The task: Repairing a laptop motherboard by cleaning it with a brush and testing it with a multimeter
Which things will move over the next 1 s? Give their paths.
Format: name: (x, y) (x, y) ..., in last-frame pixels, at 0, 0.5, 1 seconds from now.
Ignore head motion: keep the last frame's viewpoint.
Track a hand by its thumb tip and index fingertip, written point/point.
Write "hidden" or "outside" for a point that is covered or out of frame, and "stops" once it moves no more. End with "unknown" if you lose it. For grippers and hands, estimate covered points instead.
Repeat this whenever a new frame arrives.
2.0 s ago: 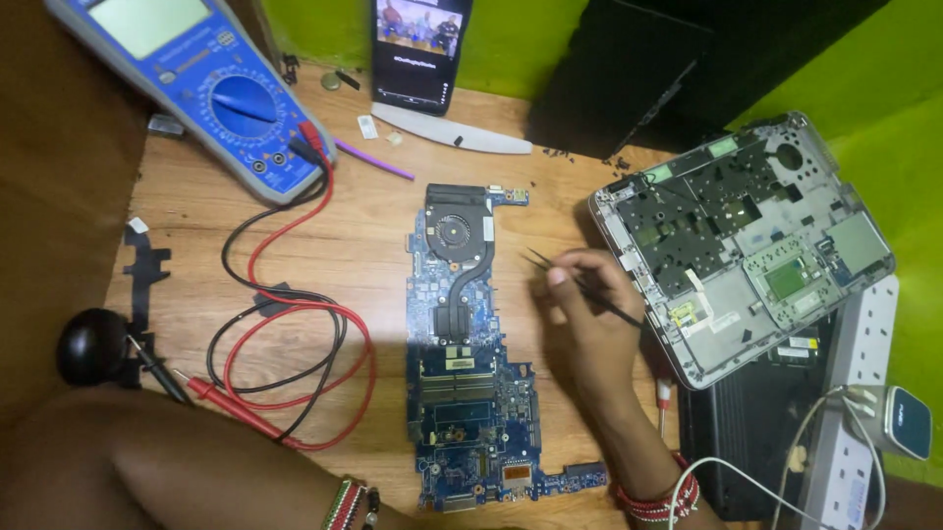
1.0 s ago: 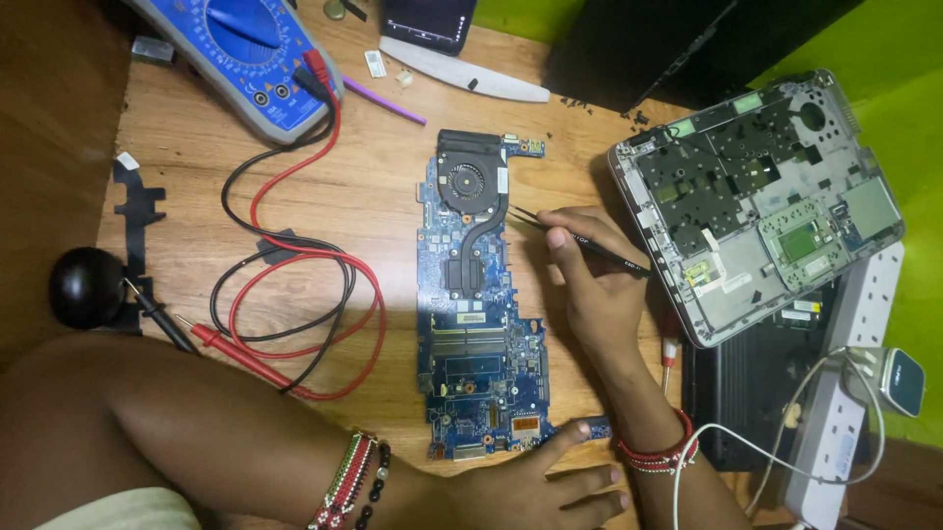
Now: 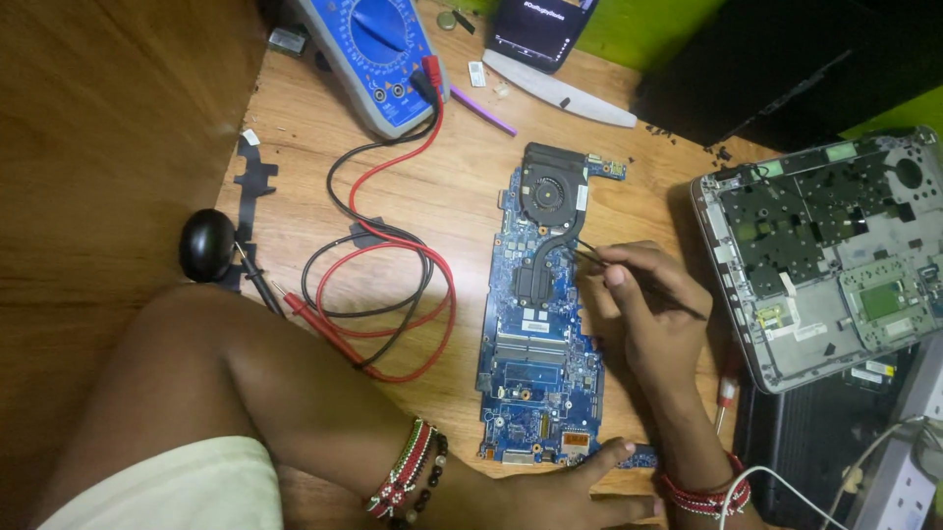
black tweezers: (637, 277) (588, 286) (577, 302)
left hand: outside/(652, 515) outside/(656, 509) outside
right hand: (607, 268)/(600, 255) (572, 292)/(567, 277) (562, 304)/(549, 293)

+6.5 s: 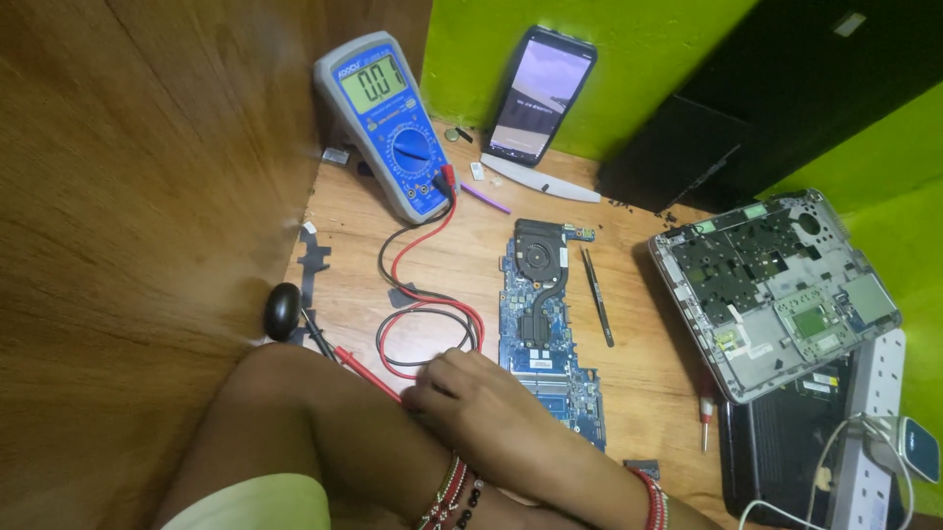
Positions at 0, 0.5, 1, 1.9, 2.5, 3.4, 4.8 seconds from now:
red multimeter probe with lead: (365, 372) (404, 353) (507, 331) (512, 261) (489, 273) (393, 311) (613, 308)
black multimeter probe with lead: (320, 339) (320, 339) (406, 323) (396, 311) (396, 311) (402, 358) (599, 362)
right hand: (414, 409)/(409, 404) (464, 356)/(446, 344) (543, 285)/(528, 293) (519, 228)/(506, 201) (489, 247)/(465, 238) (391, 387)/(406, 349) (615, 324)/(610, 312)

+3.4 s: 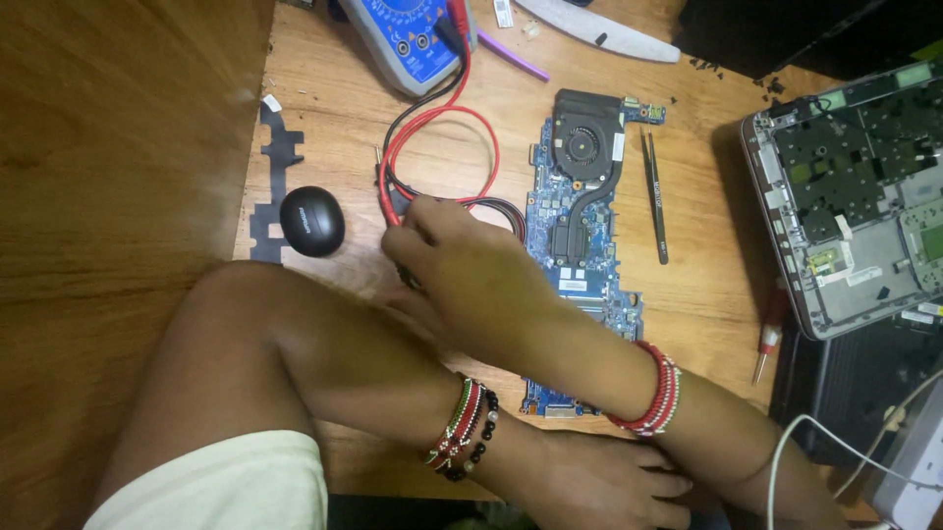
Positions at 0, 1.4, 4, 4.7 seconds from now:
red multimeter probe with lead: (389, 209) (675, 210) (674, 224) (677, 231)
black multimeter probe with lead: (404, 265) (644, 278) (566, 243) (575, 254)
left hand: (636, 529)/(649, 520) (641, 516)/(682, 509) unknown
right hand: (391, 299)/(407, 257) (674, 232)/(668, 216) (667, 233)/(661, 205) (662, 228)/(656, 207)

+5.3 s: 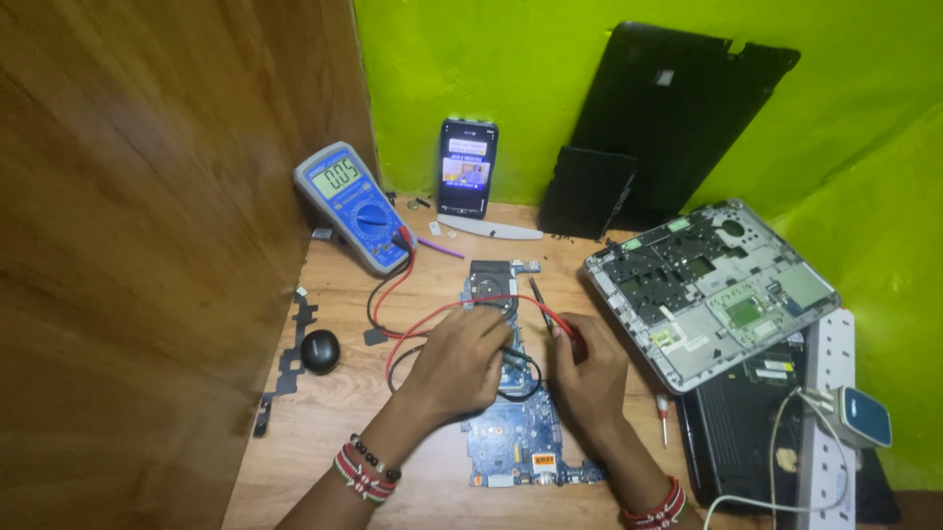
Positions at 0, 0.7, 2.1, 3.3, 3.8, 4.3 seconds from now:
red multimeter probe with lead: (567, 330) (497, 332) hidden (519, 385) (553, 421) (557, 419)
black multimeter probe with lead: (510, 353) (482, 319) (467, 339) hidden (433, 290) (422, 264)
left hand: (501, 354)/(504, 347) (492, 329)/(486, 318) (459, 346)/(471, 339) (552, 454)/(570, 441) (448, 292)/(454, 288) (434, 258)/(426, 257)
right hand: (554, 330)/(552, 321) (536, 383)/(547, 337) (577, 506)/(572, 462) (552, 465)/(540, 444) (549, 434)/(536, 418) (552, 426)/(538, 414)

